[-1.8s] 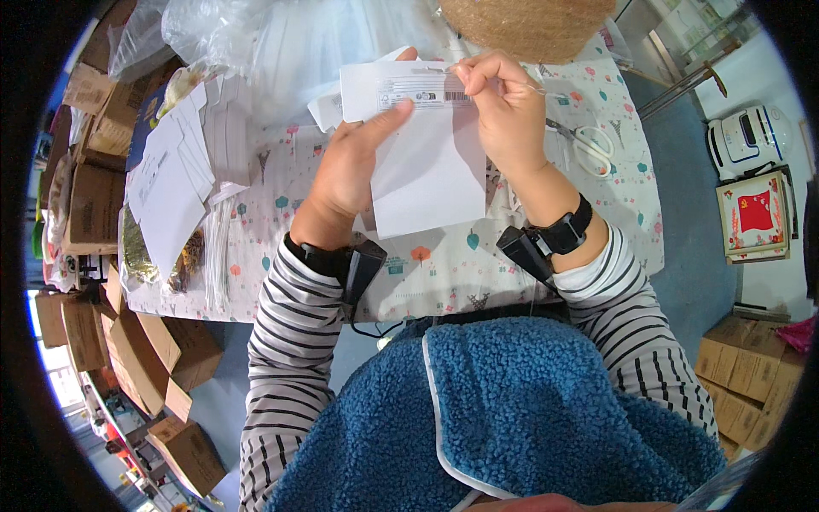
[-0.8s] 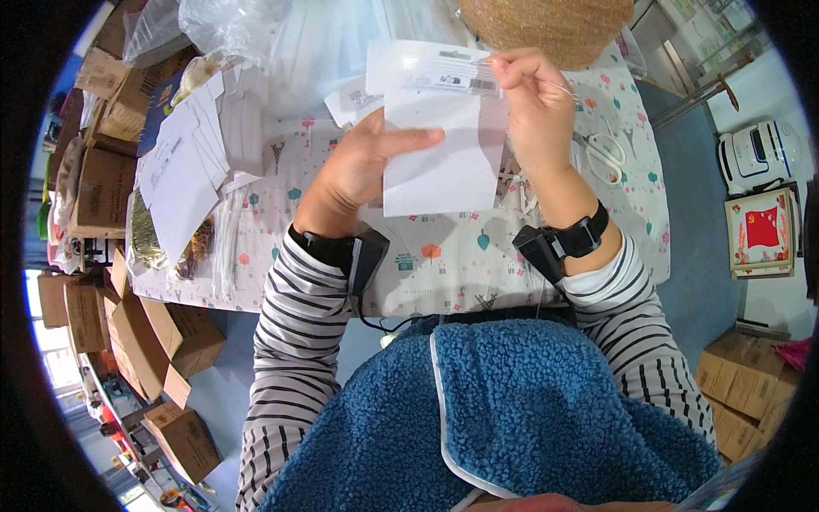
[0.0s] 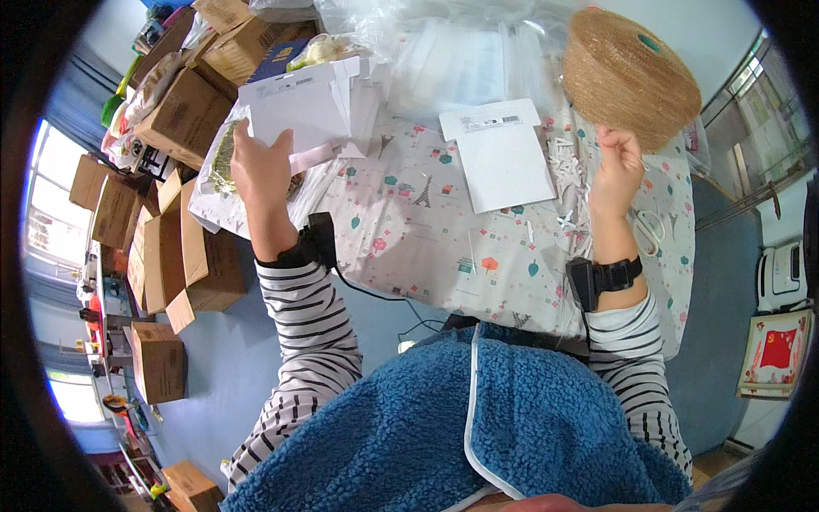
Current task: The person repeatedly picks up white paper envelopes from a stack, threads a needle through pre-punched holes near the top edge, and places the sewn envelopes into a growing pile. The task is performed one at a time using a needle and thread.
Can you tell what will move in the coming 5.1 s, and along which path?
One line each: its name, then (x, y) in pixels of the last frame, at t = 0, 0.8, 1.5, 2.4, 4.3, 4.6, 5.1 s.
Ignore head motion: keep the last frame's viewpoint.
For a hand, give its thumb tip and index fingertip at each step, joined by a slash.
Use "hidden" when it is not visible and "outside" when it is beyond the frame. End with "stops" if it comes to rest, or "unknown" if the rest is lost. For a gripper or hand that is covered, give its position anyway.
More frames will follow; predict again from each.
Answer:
white paper envelope card with barcode: (299, 110) (288, 127) stops
white paper envelope card with barcode: (500, 156) (500, 156) (502, 156) (523, 146) (530, 164) (512, 166) (509, 166)
thin needle with thread: (601, 124) (548, 139) (538, 146) (563, 126) (566, 130) (549, 127) (547, 142)
left hand: (287, 128)/(245, 121) (484, 173)/(465, 158) (481, 157)/(476, 155) (503, 139)/(502, 124) (514, 159)/(522, 143) (501, 146)/(510, 136) (498, 144)/(513, 134)
right hand: (603, 132)/(605, 140) (554, 147)/(559, 154) (549, 154)/(555, 158) (577, 132)/(578, 142) (576, 143)/(573, 152) (569, 135)/(573, 149) (562, 136)/(569, 153)

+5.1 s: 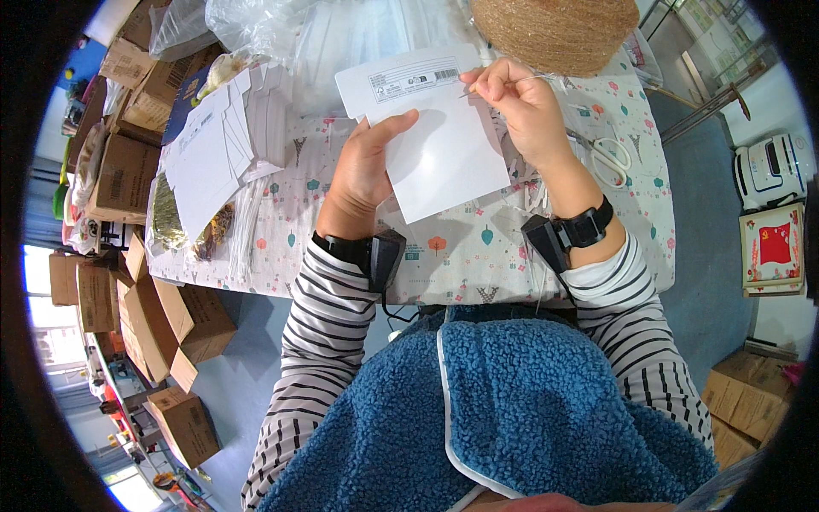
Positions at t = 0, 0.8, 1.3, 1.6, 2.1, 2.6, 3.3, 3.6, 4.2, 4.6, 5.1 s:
white paper envelope card with barcode: (430, 132) (429, 130) (430, 131) (432, 131) (432, 128) (429, 127) (466, 132) (469, 135) (467, 139) (452, 126) (456, 125)
left hand: (408, 112)/(425, 96) (409, 114)/(420, 97) (411, 114)/(418, 95) (411, 113)/(420, 97) (411, 113)/(419, 95) (411, 117)/(417, 93) (446, 125)/(440, 96) (453, 134)/(448, 95) (456, 134)/(452, 100) (433, 119)/(421, 80) (436, 120)/(426, 83)
right hand: (480, 82)/(493, 99) (478, 89)/(491, 104) (477, 88)/(489, 102) (478, 98)/(487, 109) (487, 82)/(495, 97) (484, 82)/(492, 98) (471, 95)/(481, 109) (471, 97)/(477, 111) (476, 107)/(476, 116) stops

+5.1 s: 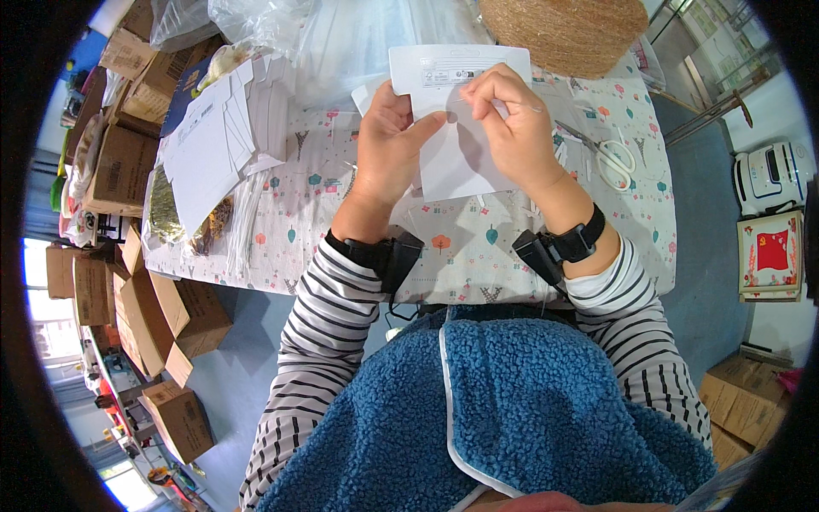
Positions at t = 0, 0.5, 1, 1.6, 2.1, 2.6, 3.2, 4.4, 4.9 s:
white paper envelope card with barcode: (463, 123) (466, 125) (466, 117) (464, 123) (471, 152) (478, 156) (471, 150) (446, 132) (456, 131)
thin needle with thread: (459, 92) (455, 104) (492, 73) (483, 74) (480, 76) (478, 82) (477, 77) (472, 93) (471, 91)
left hand: (444, 117)/(434, 79) (453, 119)/(440, 79) (441, 112)/(427, 77) (439, 108)/(431, 72) (464, 125)/(451, 65) (474, 135)/(464, 71) (466, 129)/(460, 84) (427, 109)/(417, 65) (438, 116)/(437, 80)
right hand: (479, 102)/(486, 114) (474, 106)/(481, 118) (507, 79)/(510, 89) (496, 80)/(501, 91) (493, 79)/(500, 92) (489, 85)/(494, 99) (491, 81)/(501, 97) stops

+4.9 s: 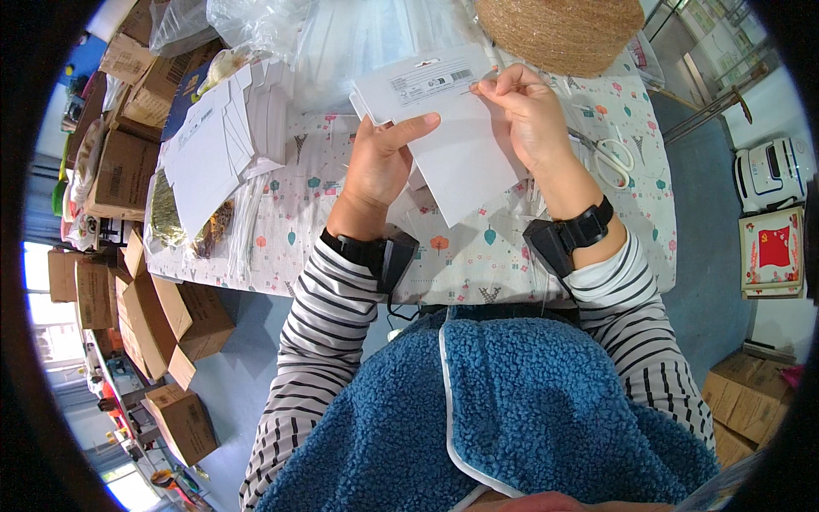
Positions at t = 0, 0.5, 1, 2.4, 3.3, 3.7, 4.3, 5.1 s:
white paper envelope card with barcode: (453, 132) (470, 93) (215, 110) (208, 156) stops
white paper envelope card with barcode: (417, 177) (417, 177) (417, 177) (427, 120) (453, 114) (449, 117) (447, 123) (441, 120)
thin needle with thread: (467, 92) (500, 64) (505, 57) (473, 95) (484, 72) (484, 72) (478, 76) (477, 84)
left hand: (434, 117)/(433, 82) (461, 141)/(459, 123) (204, 155)/(185, 150) (419, 142)/(388, 133) (443, 120)/(450, 102) (441, 123)/(449, 99) (439, 113)/(446, 99) (428, 108)/(436, 93)
right hand: (484, 85)/(500, 92) (518, 67)/(530, 76) (519, 67)/(533, 73) (481, 91)/(492, 94) (495, 76)/(502, 89) (498, 73)/(503, 89) (493, 81)/(499, 95) (491, 84)/(499, 99)

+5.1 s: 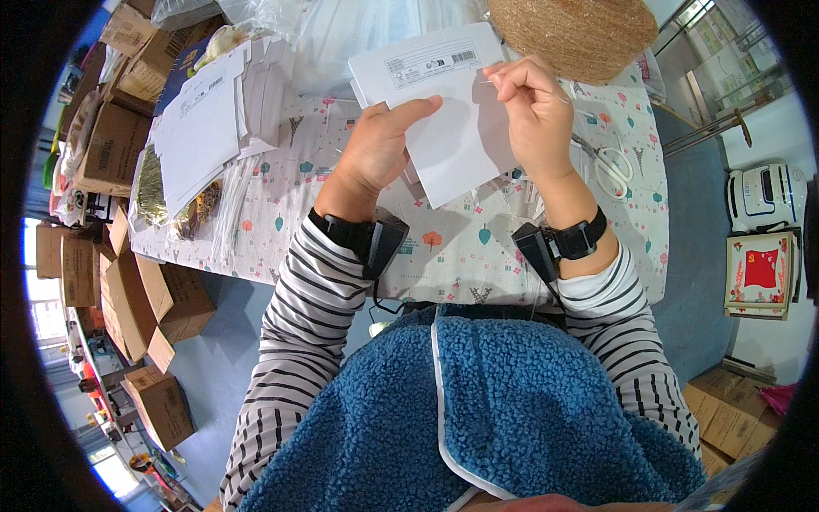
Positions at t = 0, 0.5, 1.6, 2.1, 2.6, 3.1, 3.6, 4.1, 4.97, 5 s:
thin needle with thread: (485, 79) (482, 81) (481, 81) (477, 81) (489, 75) (487, 76) (486, 75) (487, 74) (447, 87) (446, 86)
left hand: (433, 99)/(441, 85) (432, 99)/(439, 85) (434, 99)/(443, 87) (435, 102)/(444, 87) (434, 99)/(442, 83) (435, 98)/(443, 83) (431, 98)/(440, 83) (433, 100)/(442, 87) (455, 104)/(454, 83) (455, 104)/(454, 82)
right hand: (499, 81)/(506, 97) (498, 85)/(503, 98) (499, 85)/(504, 98) (499, 93)/(493, 101) (504, 79)/(509, 96) (500, 79)/(510, 98) (501, 79)/(509, 97) (504, 82)/(508, 96) (470, 92)/(471, 102) (470, 91)/(470, 101)

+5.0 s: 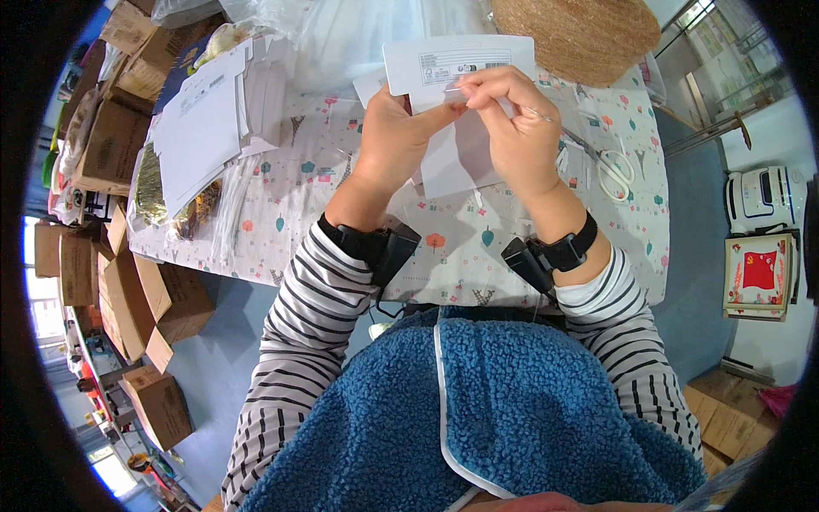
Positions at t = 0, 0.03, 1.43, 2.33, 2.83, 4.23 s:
thin needle with thread: (452, 88) (451, 87) (465, 78) (459, 87) (460, 87) (468, 85)
left hand: (460, 105)/(458, 84) (459, 105)/(458, 83) (456, 102)/(451, 72) (452, 104)/(442, 65) stops

